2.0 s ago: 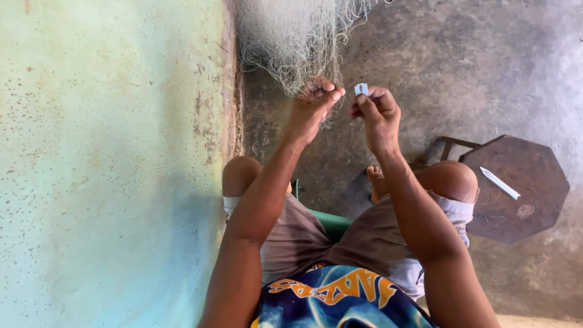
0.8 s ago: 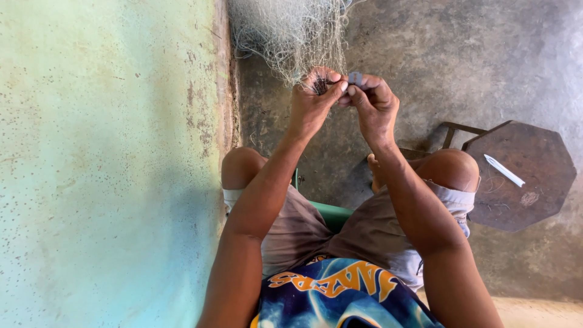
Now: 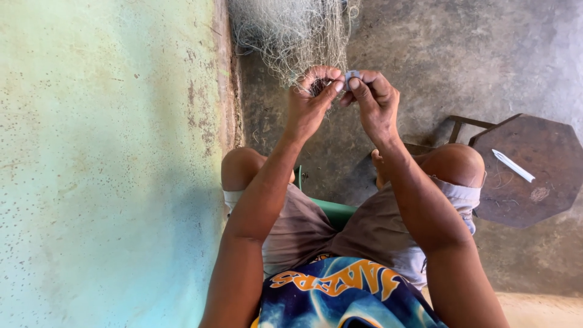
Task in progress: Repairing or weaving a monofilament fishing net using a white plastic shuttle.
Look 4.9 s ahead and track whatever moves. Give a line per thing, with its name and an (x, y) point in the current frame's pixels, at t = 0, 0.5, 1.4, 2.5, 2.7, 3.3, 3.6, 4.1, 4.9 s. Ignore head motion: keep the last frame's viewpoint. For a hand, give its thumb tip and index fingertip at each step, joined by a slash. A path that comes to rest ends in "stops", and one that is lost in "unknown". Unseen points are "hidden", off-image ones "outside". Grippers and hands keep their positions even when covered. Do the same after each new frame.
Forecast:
double-edge razor blade: (352, 78) (351, 79) (347, 90) (376, 84) (375, 87) (372, 86) (370, 76) (340, 88) (338, 92)
monofilament fishing net: (293, 33) (293, 33) (296, 34) (293, 34) (295, 33) (294, 30) (288, 25) (286, 32) (282, 38)
left hand: (340, 85)/(337, 77) (342, 85)/(337, 77) (340, 87)/(336, 78) (302, 89)/(300, 80) (311, 94)/(309, 84) (323, 94)/(317, 84) (322, 94)/(316, 85) (334, 102)/(328, 92) (330, 101)/(324, 92)
right hand: (354, 79)/(351, 82) (355, 79)/(350, 84) (353, 91)/(350, 94) (382, 91)/(375, 97) (380, 95)/(374, 102) (374, 89)/(367, 94) (372, 79)/(369, 79) (344, 94)/(343, 88) (340, 98)/(340, 95)

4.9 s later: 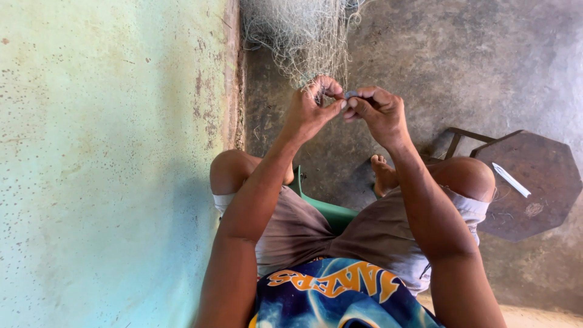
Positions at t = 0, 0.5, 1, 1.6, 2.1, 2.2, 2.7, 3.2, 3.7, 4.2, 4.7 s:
double-edge razor blade: (351, 95) (353, 93) (352, 95) (361, 88) (372, 92) (369, 95) (357, 102) (358, 101) (359, 100) (361, 98) (364, 93)
monofilament fishing net: (301, 36) (304, 39) (304, 40) (304, 36) (305, 32) (305, 33) (302, 36) (304, 32) (305, 27) stops
left hand: (343, 104)/(338, 94) (346, 101)/(339, 91) (346, 101)/(339, 90) (327, 100)/(323, 89) (322, 96)/(319, 94) (324, 97)/(316, 101) (322, 88)/(310, 94) (326, 90)/(314, 92) (325, 89)/(319, 88) (329, 93)/(321, 90) (329, 91)/(327, 85)
right hand: (353, 101)/(353, 98) (357, 96)/(352, 97) (355, 99)/(351, 101) (361, 93)/(360, 96) (375, 95)/(368, 100) (373, 98)/(366, 102) (362, 105)/(356, 109) (363, 103)/(357, 108) (365, 102)/(359, 107) (365, 99)/(361, 104) (370, 95)/(366, 98)

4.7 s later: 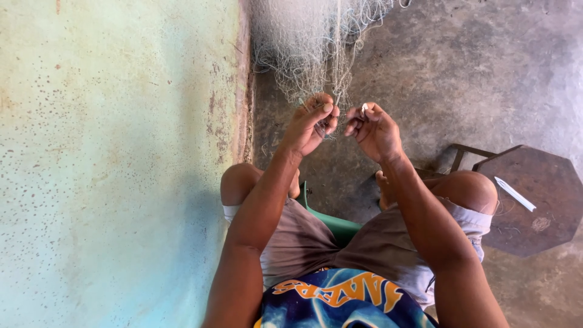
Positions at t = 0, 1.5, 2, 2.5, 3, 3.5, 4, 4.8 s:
double-edge razor blade: (363, 109) (347, 104) (349, 104) (350, 105) (353, 103) (355, 106) (384, 107) (452, 178)
monofilament fishing net: (308, 47) (305, 53) (307, 57) (305, 61) (300, 62) (300, 64) (300, 53) (316, 41)
left hand: (330, 107)/(328, 102) (342, 110)/(341, 104) (345, 116)/(344, 104) (346, 118)/(344, 105) (345, 119)/(342, 106) (341, 120)/(341, 109) (337, 112)/(333, 99) (338, 108)/(334, 98)
right hand: (369, 111)/(365, 114) (346, 110)/(349, 109) (352, 105)/(350, 107) (353, 106)/(350, 108) (355, 104)/(352, 105) (355, 108)/(353, 110) (388, 111)/(385, 107) (483, 168)/(484, 164)

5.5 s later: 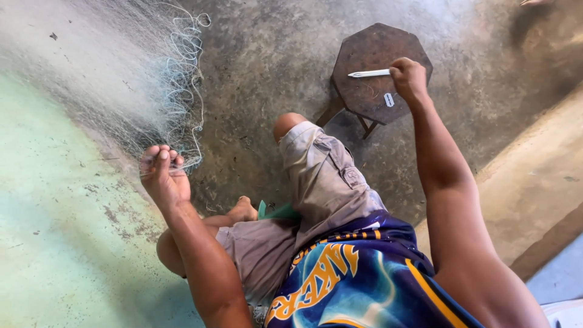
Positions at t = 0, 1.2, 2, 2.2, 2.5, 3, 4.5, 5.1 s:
white plastic netting shuttle: (373, 73) (214, 111) (238, 2) (224, 55) (193, 111) (246, 96) (258, 136) (316, 74)
monofilament fishing net: (118, 77) (80, 97) (82, 116) (83, 122) (96, 120) (103, 141) (131, 93) (158, 84)
left hand: (166, 152)/(155, 149) (203, 124)/(200, 118) (174, 145)/(177, 147) (159, 157)/(163, 156) (165, 157)/(170, 153) (155, 154)/(164, 145) (188, 145)/(194, 139) (184, 170)/(181, 157)
right hand: (388, 69)/(388, 67) (218, 120)/(216, 111) (223, 18)/(225, 37) (215, 70)/(208, 66) (181, 123)/(181, 129) (227, 106)/(222, 100) (242, 137)/(239, 144) (305, 59)/(298, 59)

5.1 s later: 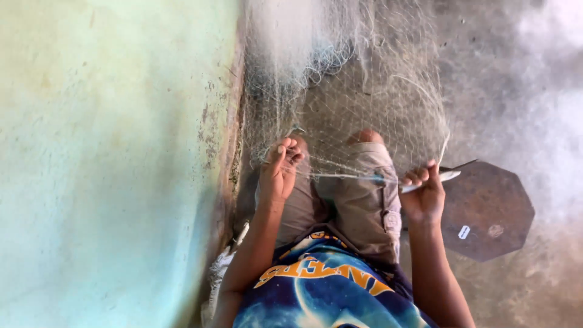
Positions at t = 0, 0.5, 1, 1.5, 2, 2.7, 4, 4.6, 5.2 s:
white plastic netting shuttle: (430, 180) (416, 183) (416, 160) (387, 188) (393, 178) (385, 187) (385, 185) (383, 186) (352, 130)
monofilament fishing net: (328, 82) (316, 85) (317, 66) (324, 78) (327, 82) (328, 82) (328, 68) (326, 71) (317, 81)
left hand: (281, 150)/(289, 140) (271, 165)/(278, 160) (285, 151)/(287, 152) (250, 156)/(257, 148) (245, 177)/(242, 181) (278, 126)/(303, 110) (303, 116)/(305, 119) (299, 122)/(298, 122) (294, 128)/(295, 126)
right hand: (435, 165)/(431, 161) (400, 181)/(394, 182) (398, 160)/(403, 156) (380, 194)/(381, 184) (381, 186)/(386, 174) (381, 191)/(380, 184) (376, 192)/(379, 184) (373, 194)/(374, 183) (358, 136)/(356, 130)

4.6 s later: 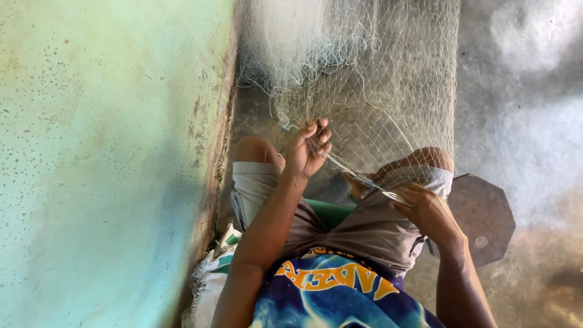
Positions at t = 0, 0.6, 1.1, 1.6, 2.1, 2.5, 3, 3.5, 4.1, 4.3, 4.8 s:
white plastic netting shuttle: (398, 198) (380, 141) (335, 112) (327, 127) (327, 112) (358, 67) (340, 141) (366, 108) (342, 123) (346, 121) (337, 137)
monofilament fishing net: (346, 77) (338, 88) (331, 75) (331, 68) (333, 75) (328, 90) (335, 85) (328, 82) (331, 85) (332, 86) (334, 89)
right hand: (389, 206)/(388, 194) (387, 149)/(384, 142) (339, 112)/(333, 109) (329, 132)/(319, 121) (318, 120)/(311, 112) (354, 73)/(341, 76) (329, 139)/(327, 135) (345, 125)/(339, 119) (328, 142)/(336, 131) (332, 135)/(337, 128) (334, 135)/(336, 132)

